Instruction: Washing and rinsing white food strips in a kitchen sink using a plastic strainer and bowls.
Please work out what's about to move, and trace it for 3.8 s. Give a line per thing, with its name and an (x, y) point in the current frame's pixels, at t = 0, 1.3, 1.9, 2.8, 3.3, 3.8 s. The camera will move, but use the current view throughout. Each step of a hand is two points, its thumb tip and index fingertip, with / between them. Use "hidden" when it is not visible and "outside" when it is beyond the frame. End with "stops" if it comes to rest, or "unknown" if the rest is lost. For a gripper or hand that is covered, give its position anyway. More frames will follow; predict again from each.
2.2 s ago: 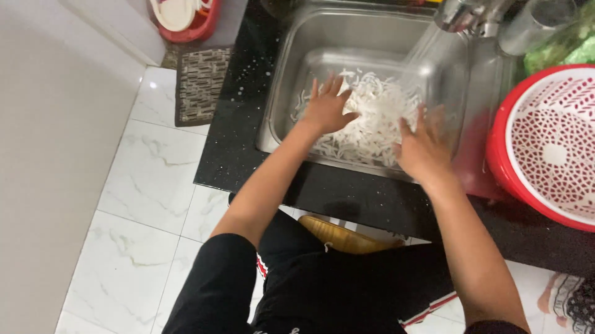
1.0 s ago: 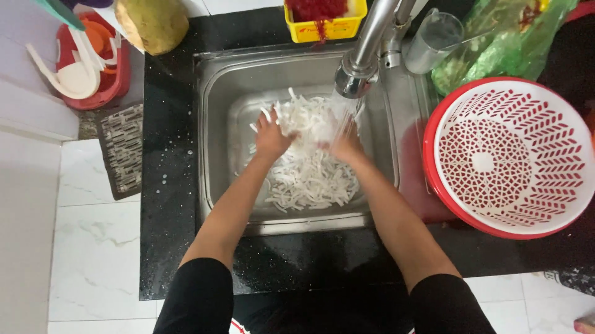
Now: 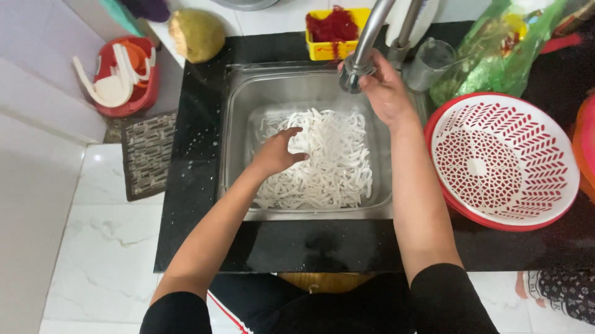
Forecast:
white food strips: (318, 160) (309, 148) (311, 153) (309, 149) (308, 149) (313, 149)
left hand: (308, 156)/(301, 129) (310, 137)/(310, 116) (299, 156)/(308, 139) (292, 151)/(277, 123) (314, 210)/(319, 179) (293, 142)/(268, 122)
right hand: (361, 79)/(353, 55) (286, 197)/(274, 184) (348, 182)/(348, 166) (332, 152)/(351, 127) (312, 207)/(311, 183) (340, 135)/(353, 122)

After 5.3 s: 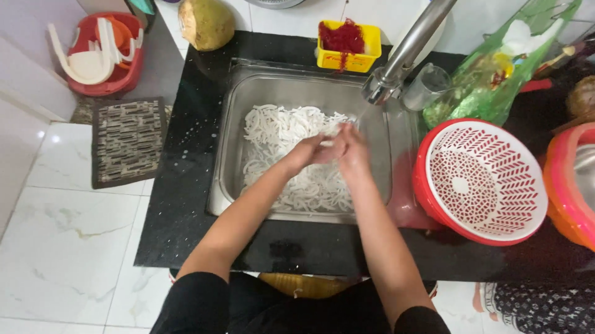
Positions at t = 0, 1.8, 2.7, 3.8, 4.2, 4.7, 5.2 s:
left hand: (322, 132)/(331, 137) (367, 132)/(365, 112) (369, 121)/(364, 111) (362, 104)/(363, 103) (354, 113)/(357, 111) (349, 122)/(355, 120) (340, 104)/(345, 104)
right hand: (348, 124)/(339, 128) (351, 111)/(346, 98) (354, 107)/(351, 94) (354, 103)/(354, 92) (358, 102)/(359, 92) (355, 108)/(356, 98) (334, 114)/(336, 104)

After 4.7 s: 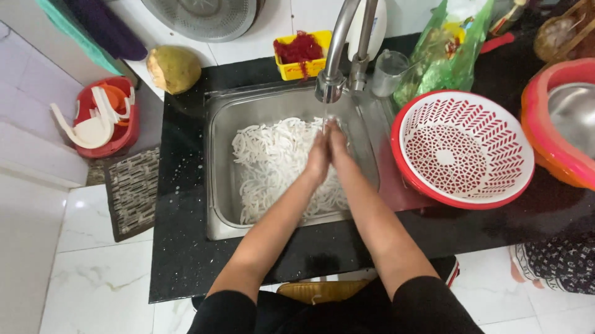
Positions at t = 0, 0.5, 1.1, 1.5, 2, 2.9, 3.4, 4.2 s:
white food strips: (283, 167) (283, 167) (283, 167) (296, 170) (309, 172) (299, 172) stops
left hand: (321, 128)/(329, 125) (309, 113)/(316, 112) (298, 128)/(301, 125) (265, 170)/(245, 158) (322, 142)/(300, 127) (284, 187)/(285, 177) (269, 170)/(261, 159) (281, 202)/(294, 189)
right hand: (322, 114)/(322, 104) (303, 125)/(305, 115) (307, 155)/(306, 146) (354, 187)/(346, 171) (378, 227)/(377, 209) (381, 227)/(376, 218) stops

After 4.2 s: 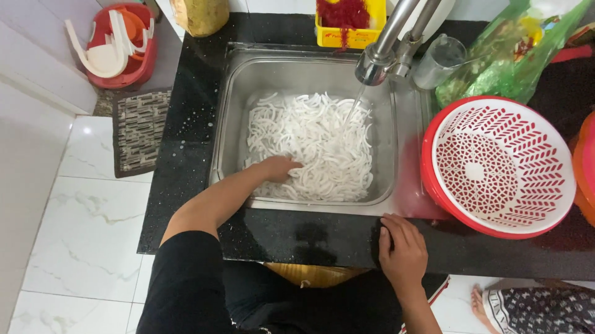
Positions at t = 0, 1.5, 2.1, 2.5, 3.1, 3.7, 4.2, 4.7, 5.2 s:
left hand: (287, 175)/(302, 165) (271, 151)/(282, 136) (323, 169)/(324, 143) (320, 187)/(338, 178) (293, 155)/(285, 152) (300, 165)/(309, 143) (311, 173)/(313, 165) (264, 127)/(268, 123) (273, 128)/(273, 119)

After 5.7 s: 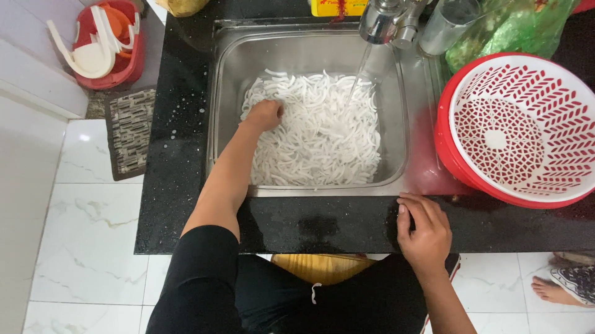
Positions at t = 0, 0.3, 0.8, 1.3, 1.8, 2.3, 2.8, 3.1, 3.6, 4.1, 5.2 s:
left hand: (276, 120)/(279, 117) (275, 122)/(276, 117) (286, 115)/(285, 113) (285, 111)/(287, 118) (284, 106)/(288, 104) (290, 110)/(293, 111) (281, 107)/(289, 106) (288, 145)/(283, 109) (297, 141)/(305, 129) (280, 130)/(270, 110) (293, 145)/(288, 135)

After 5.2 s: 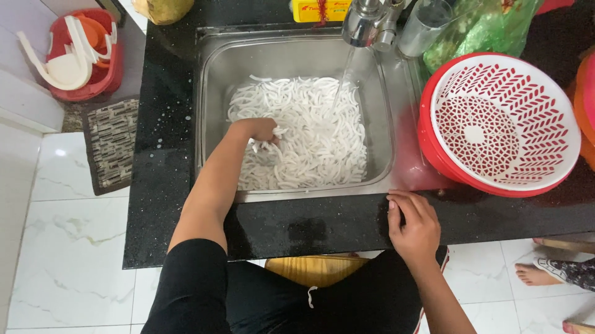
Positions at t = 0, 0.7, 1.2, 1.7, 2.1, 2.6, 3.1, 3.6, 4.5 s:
left hand: (280, 149)/(275, 139) (284, 137)/(276, 130) (277, 134)/(273, 142) (277, 135)/(271, 135) (275, 133)/(272, 138) (268, 137)/(274, 125) (277, 138)/(272, 124) (280, 132)/(275, 121) (265, 128)/(270, 119)

